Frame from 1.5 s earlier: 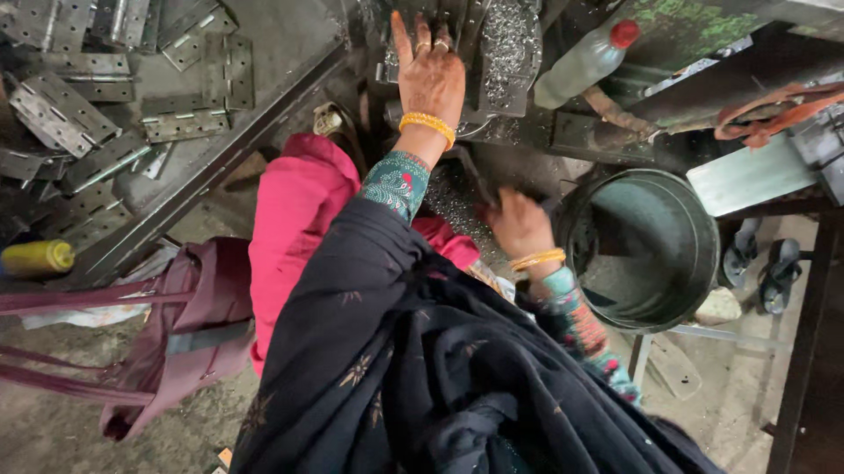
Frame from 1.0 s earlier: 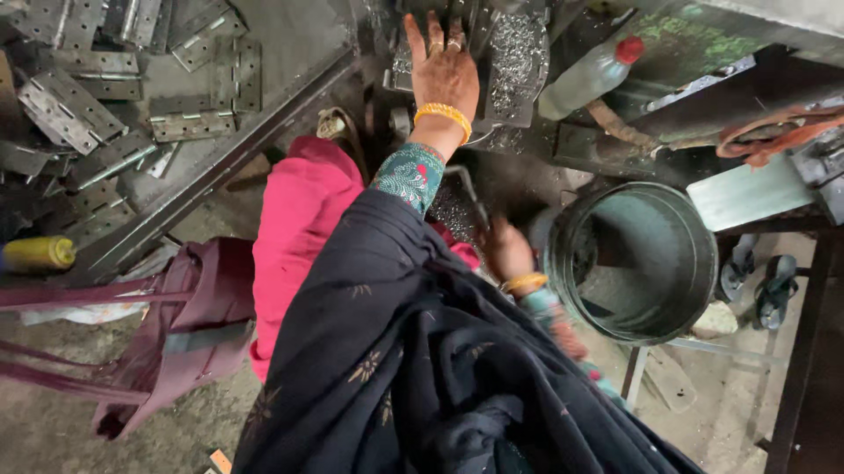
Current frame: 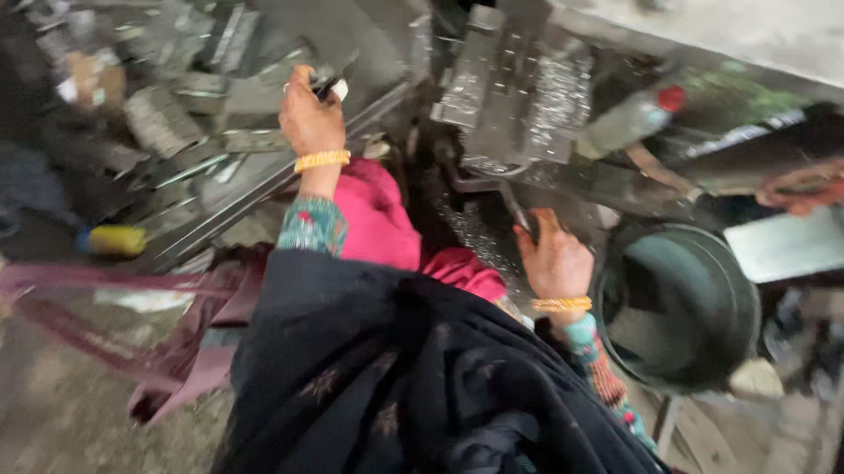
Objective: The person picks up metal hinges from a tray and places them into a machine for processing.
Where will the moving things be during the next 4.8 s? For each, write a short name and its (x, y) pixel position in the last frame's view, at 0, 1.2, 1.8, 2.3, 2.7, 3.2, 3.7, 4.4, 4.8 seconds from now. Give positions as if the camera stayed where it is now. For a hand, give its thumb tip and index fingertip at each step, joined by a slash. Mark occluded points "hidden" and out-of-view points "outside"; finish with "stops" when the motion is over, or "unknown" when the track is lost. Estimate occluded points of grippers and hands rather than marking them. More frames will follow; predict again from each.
bent metal lever handle: (514, 208) (511, 215) (512, 221) (509, 223) (509, 227) (509, 234) (516, 209) (511, 222) (515, 212)
steel hinge with holes: (327, 83) (491, 104) (496, 88) (497, 84) (498, 79) (500, 78) (525, 77) (505, 93) (500, 94)
left hand: (334, 88)/(314, 76) (494, 142)/(488, 110) (500, 123)/(493, 100) (494, 114)/(495, 91) (500, 110)/(500, 91) (499, 98)/(504, 70) (537, 121)/(542, 87) (505, 123)/(499, 98) (501, 135)/(495, 115)
right hand: (521, 225)/(538, 211) (511, 250)/(532, 234) (511, 252)/(528, 243) (510, 250)/(526, 245) (507, 256)/(526, 252) (500, 258)/(518, 251) (536, 219)/(545, 209) (522, 245)/(543, 223) (516, 250)/(539, 226)

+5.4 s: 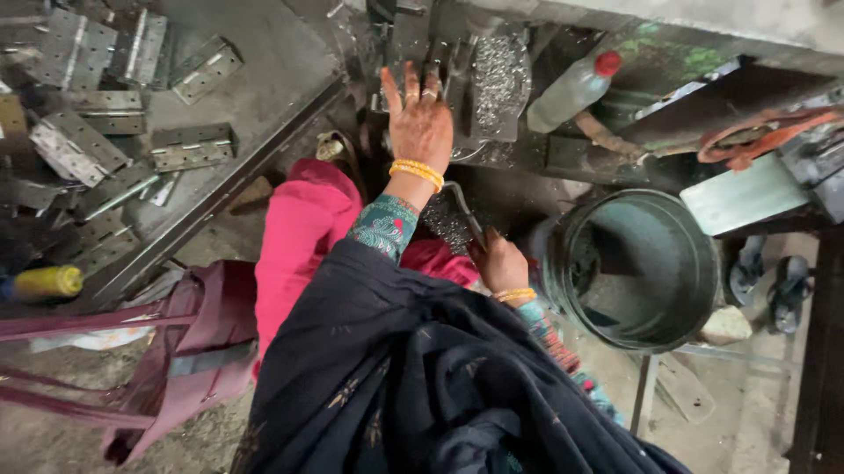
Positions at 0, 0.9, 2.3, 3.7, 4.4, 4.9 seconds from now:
bent metal lever handle: (470, 217) (463, 209) (456, 199) (464, 177) (472, 219) (470, 219)
steel hinge with holes: (437, 75) (421, 56) hidden hidden hidden hidden
steel hinge with holes: (191, 146) (191, 146) (185, 160) (399, 97) (433, 91) (433, 83)
left hand: (437, 105)/(435, 86) (431, 88)/(426, 64) (179, 165)/(160, 142) (397, 131)/(399, 119) (443, 118)/(434, 99) (442, 108)/(441, 80)
right hand: (469, 246)/(485, 238) (468, 240)/(482, 233) (472, 205)/(486, 193) (483, 183)/(492, 178) (474, 244)/(492, 227) (474, 245)/(490, 230)

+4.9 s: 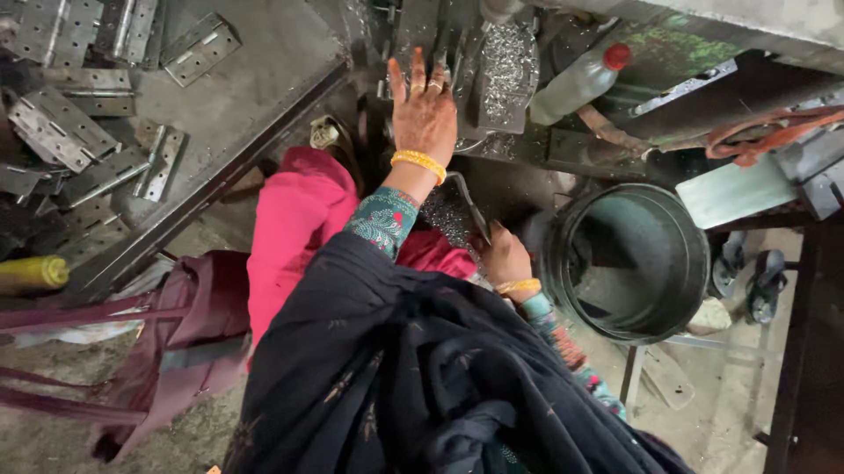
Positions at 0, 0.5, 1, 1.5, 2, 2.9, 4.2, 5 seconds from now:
bent metal lever handle: (473, 211) (476, 206) (475, 202) (480, 200) (472, 190) (480, 198) (475, 205) (472, 199)
steel hinge with holes: (442, 70) (442, 68) (445, 73) (461, 57) (443, 81) (444, 70) (401, 47) hidden
steel hinge with holes: (199, 49) (199, 49) (199, 49) (199, 49) (199, 49) (199, 49) (199, 49) (239, 42)
left hand: (450, 96)/(449, 66) (448, 89)/(446, 61) (456, 104)/(444, 69) (486, 90)/(482, 83) (450, 112)/(440, 98) (449, 102)/(444, 78) (421, 73)/(420, 44) (277, 72)/(256, 47)
right hand: (476, 238)/(493, 223) (482, 239)/(496, 220) (487, 220)/(504, 196) (497, 207)/(508, 189) (484, 200)/(507, 174) (486, 227)/(501, 210) (490, 232)/(503, 211) (485, 210)/(501, 200)

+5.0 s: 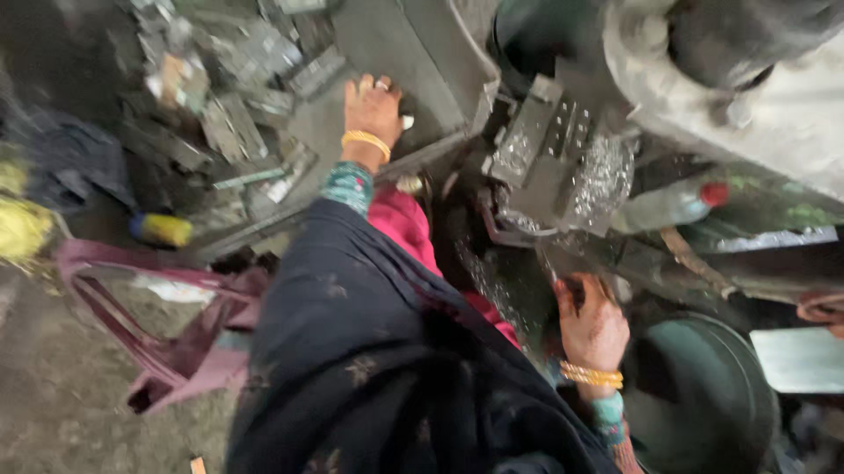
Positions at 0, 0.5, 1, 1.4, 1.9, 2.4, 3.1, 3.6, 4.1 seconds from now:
bent metal lever handle: (549, 270) (545, 273) (564, 269) (551, 275) (543, 287) (538, 289) (542, 279) (553, 271) (556, 274)
steel hinge with holes: (382, 90) (325, 144) (557, 173) (551, 168) (553, 161) (557, 147) (552, 147) (582, 144) (560, 160)
left hand: (405, 119)/(396, 96) (329, 162)/(329, 141) (547, 215)/(560, 194) (542, 196)/(543, 178) (547, 185)/(544, 165) (552, 172)/(553, 149) (547, 176)/(548, 153) (582, 175)/(579, 168) (549, 186)/(546, 168)
right hand: (559, 283)/(575, 278) (544, 288)/(564, 273) (558, 286)/(583, 267) (539, 309)/(566, 287) (541, 311)/(561, 295) (530, 316)/(546, 313) (538, 306)/(559, 301) (568, 287)/(579, 278) (554, 289)/(575, 272)

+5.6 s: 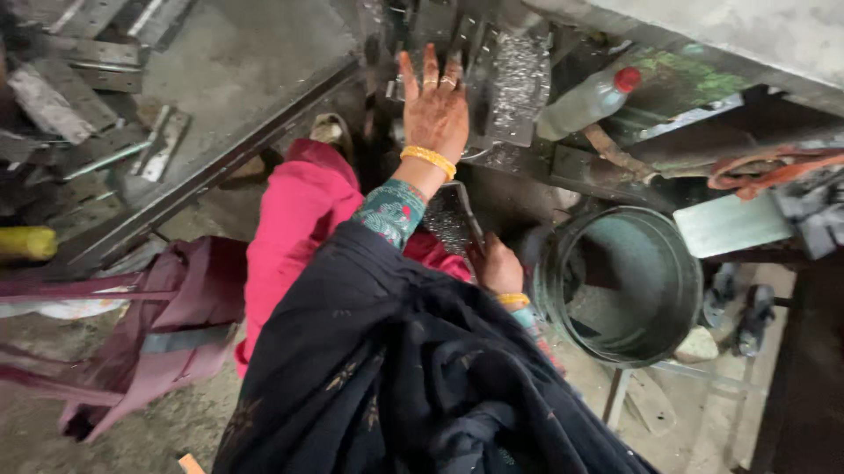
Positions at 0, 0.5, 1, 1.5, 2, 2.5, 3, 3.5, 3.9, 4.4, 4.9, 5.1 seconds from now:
bent metal lever handle: (472, 221) (468, 223) (512, 210) (512, 210) (512, 210) (512, 210) (494, 205) (477, 212) (479, 219) (480, 212) (472, 230) (467, 221)
steel hinge with holes: (156, 16) (156, 16) (156, 16) (156, 16) (156, 16) (156, 16) (154, 27) (220, 63) (306, 77) (465, 111) (457, 97) (454, 89)
steel hinge with holes: hidden hidden hidden hidden hidden hidden hidden (201, 77) (261, 115) (264, 97) stops
left hand: (464, 94)/(460, 76) (460, 86)/(459, 75) (380, 192)/(376, 164) (390, 182)/(398, 152) (386, 205)/(382, 174) (386, 191)/(386, 161) (188, 52)/(126, 13) (224, 85)/(212, 67) (314, 91)/(313, 62) (463, 167)/(461, 139) (451, 129)/(451, 106) (456, 135)/(446, 107)
right hand: (468, 249)/(484, 240) (467, 250)/(486, 245) (596, 254)/(620, 240) (580, 270)/(603, 254) (596, 231)/(623, 211) (562, 235)/(584, 214) (511, 221)/(516, 211) (500, 240)/(503, 229) (490, 251)/(493, 232) (488, 243)/(500, 219) (469, 260)/(487, 238) (468, 257)/(488, 239)

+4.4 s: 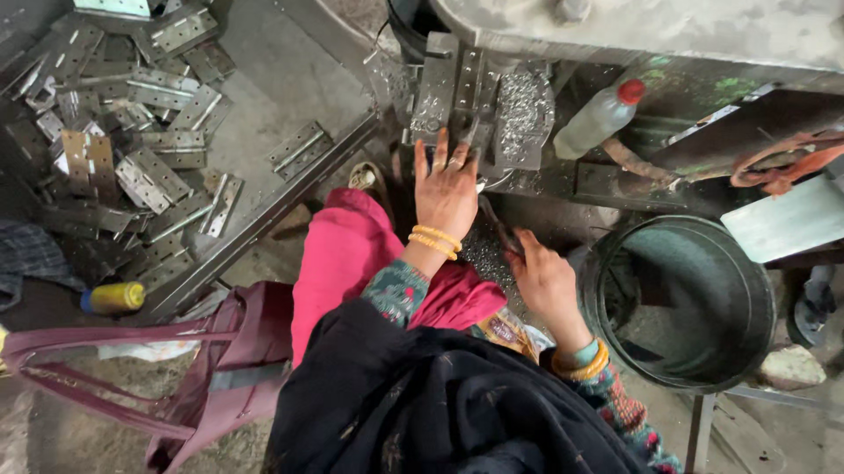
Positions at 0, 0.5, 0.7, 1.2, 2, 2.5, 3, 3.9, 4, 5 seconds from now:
bent metal lever handle: (497, 225) (498, 245) (493, 237) (494, 233) (497, 242) (491, 228) (500, 226) (495, 233) (492, 250) (496, 252)
steel hinge with holes: (462, 136) (456, 126) (453, 119) (457, 115) (463, 97) (468, 98) (463, 128) (457, 116) (456, 119) (441, 107)
left hand: (476, 186)/(471, 161) (460, 154)/(459, 133) (466, 158)/(455, 135) (461, 140)/(457, 128) (465, 117)/(463, 105) (480, 133)/(478, 119) (466, 155)/(456, 131) (462, 139)/(457, 119) (461, 141)/(455, 115) (458, 123)/(457, 100)
right hand: (510, 254)/(518, 230) (499, 274)/(513, 251) (498, 272)/(516, 253) (508, 268)/(522, 249) (499, 268)/(515, 250) (510, 235)/(523, 212) (502, 255)/(521, 226) (500, 272)/(514, 263) (497, 272)/(511, 264) (496, 281)/(512, 267)

